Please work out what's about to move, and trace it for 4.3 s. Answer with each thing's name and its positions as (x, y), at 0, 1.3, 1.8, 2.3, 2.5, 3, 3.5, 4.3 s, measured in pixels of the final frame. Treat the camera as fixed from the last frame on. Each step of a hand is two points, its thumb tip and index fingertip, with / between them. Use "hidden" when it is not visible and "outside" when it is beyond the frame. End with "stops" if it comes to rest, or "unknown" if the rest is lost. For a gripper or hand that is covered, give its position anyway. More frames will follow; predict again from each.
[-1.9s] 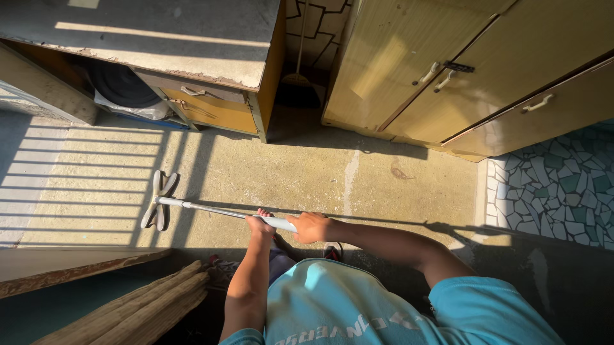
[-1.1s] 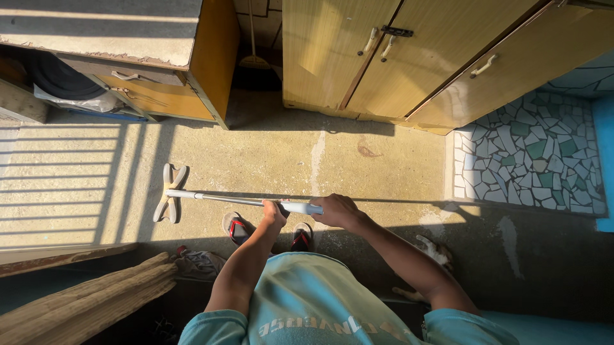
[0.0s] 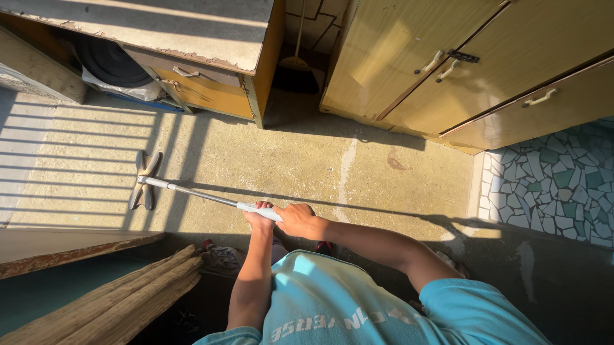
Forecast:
white mop with X-shaped head: (206, 196) (252, 209) (212, 208) (230, 209) (250, 212) (306, 220) (299, 220) (209, 222)
left hand: (239, 201)/(254, 200) (287, 207)/(290, 208) (243, 220)/(248, 214) (262, 218)/(259, 213) (281, 216)/(277, 211) (339, 214)/(339, 219) (327, 215)/(329, 218) (252, 228)/(262, 215)
right hand: (279, 223)/(276, 209) (339, 238)/(329, 223) (282, 244)/(276, 230) (302, 240)/(293, 225) (325, 234)/(314, 220) (406, 248)/(388, 227) (397, 248)/(386, 229) (289, 260)/(283, 239)

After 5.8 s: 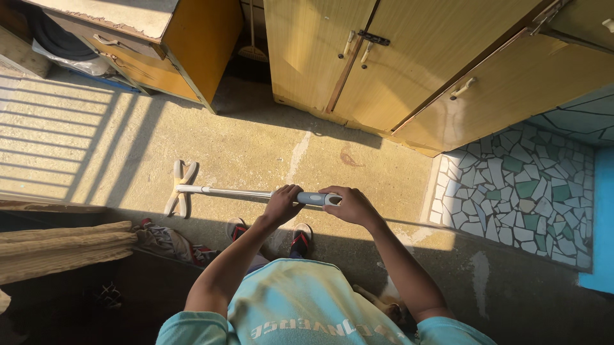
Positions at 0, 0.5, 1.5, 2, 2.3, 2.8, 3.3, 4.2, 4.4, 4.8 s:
white mop with X-shaped head: (244, 195) (228, 188) (168, 179) (174, 183) (203, 190) (259, 191) (233, 175) (174, 164) (162, 161) (173, 164)
left hand: (303, 202)/(301, 192) (295, 196)/(286, 194) (236, 198)/(234, 190) (237, 189)/(228, 188) (262, 197)/(260, 195) (319, 211)/(313, 209) (290, 190)/(284, 186) (238, 187)/(231, 172) (231, 187)/(220, 167) (226, 186)/(209, 173)
right hand: (325, 209)/(321, 193) (316, 179)/(319, 205) (244, 187)/(249, 205) (246, 190)/(249, 207) (289, 180)/(288, 201) (372, 200)/(365, 224) (324, 179)/(323, 201) (252, 173)/(255, 194) (242, 169)/(244, 189) (244, 173)/(245, 193)

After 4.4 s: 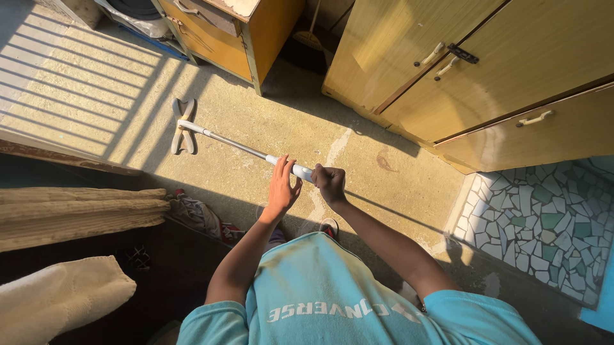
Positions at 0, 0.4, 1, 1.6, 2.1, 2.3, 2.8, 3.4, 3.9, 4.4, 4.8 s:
white mop with X-shaped head: (240, 147) (246, 150) (314, 161) (359, 184) (328, 179) (305, 177) (235, 155) (221, 155) (211, 144) (164, 139) (135, 126)
left hand: (299, 179)/(293, 159) (288, 176)/(272, 161) (359, 175)/(360, 161) (414, 204)/(411, 190) (384, 193)/(382, 187) (361, 189)/(356, 186) (295, 161)/(291, 158) (280, 169)/(281, 162) (217, 156)/(219, 166) (199, 147)/(202, 146) (194, 155)/(177, 144)
right hand: (318, 165)/(317, 185) (319, 168)/(317, 189) (410, 163)/(409, 184) (466, 191)/(464, 203) (437, 182)/(438, 191) (405, 179)/(406, 190) (323, 154)/(323, 159) (301, 165)/(298, 169) (284, 162)/(282, 169) (243, 162)/(240, 167) (225, 145)/(222, 148)

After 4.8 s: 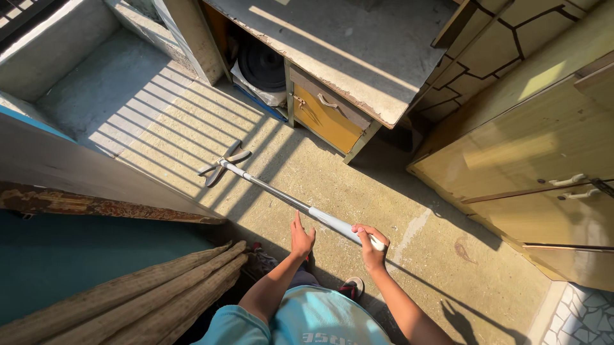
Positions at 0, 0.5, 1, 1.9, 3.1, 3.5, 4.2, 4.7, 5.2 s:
white mop with X-shaped head: (282, 196) (342, 218) (403, 271) (333, 214) (307, 220) (340, 238) (315, 196) (309, 194) (352, 226)
left hand: (312, 225)/(296, 210) (375, 239)/(354, 218) (451, 315)/(445, 299) (370, 246)/(372, 235) (315, 231)/(331, 235) (349, 250)/(364, 251) (327, 217)/(338, 219) (322, 212)/(335, 213) (360, 238)/(374, 240)
right hand: (361, 231)/(357, 233) (424, 253)/(420, 259) outside (438, 267)/(435, 276) (362, 278)/(360, 275) (410, 308)/(401, 304) (362, 263)/(361, 258) (361, 258)/(356, 258) (414, 293)/(412, 293)

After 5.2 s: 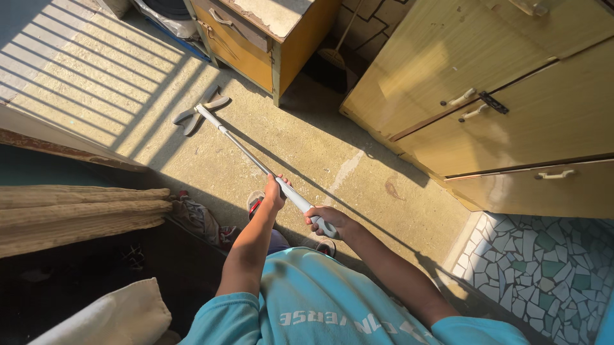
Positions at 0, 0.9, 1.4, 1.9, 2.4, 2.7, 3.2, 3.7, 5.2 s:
white mop with X-shaped head: (249, 154) (330, 201) (287, 179) (325, 191) (332, 209) (313, 209) (272, 234) (237, 194) (301, 284)
left hand: (266, 169)/(281, 170) (339, 213)/(344, 213) (307, 197)/(319, 198) (347, 200)/(352, 205) (363, 209)/(365, 219) (344, 213)/(348, 214) (310, 275)/(298, 267) (305, 246)/(301, 249) outside
right hand: (306, 213)/(306, 213) (404, 247)/(388, 242) (352, 227)/(340, 221) (386, 228)/(382, 233) (414, 244)/(409, 238) (380, 236)/(386, 236) (302, 258)/(304, 248) (272, 223)/(264, 220) (335, 296)/(331, 297)

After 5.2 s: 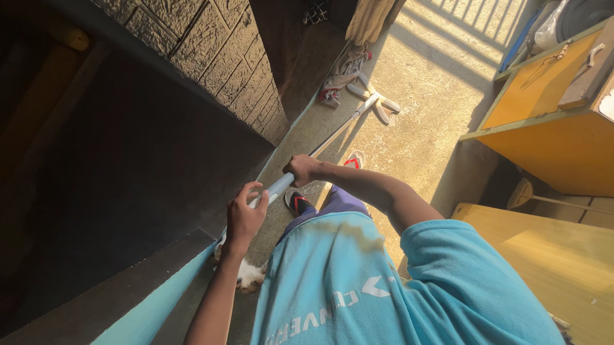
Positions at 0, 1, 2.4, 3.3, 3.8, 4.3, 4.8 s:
white mop with X-shaped head: (326, 142) (399, 92) (341, 132) (420, 102) (391, 136) (376, 165) (382, 195)
left hand: (265, 190)/(259, 184) (350, 144)/(346, 138) (288, 169)/(291, 159) (366, 143)/(361, 138) (352, 159)/(350, 162) (331, 195)/(351, 194) (342, 233)/(354, 237)
right hand: (292, 181)/(292, 177) (360, 131)/(360, 126) (310, 157)/(312, 149) (380, 146)/(373, 147) (346, 182)/(344, 177) (326, 225)/(324, 220) (331, 268)/(339, 269)

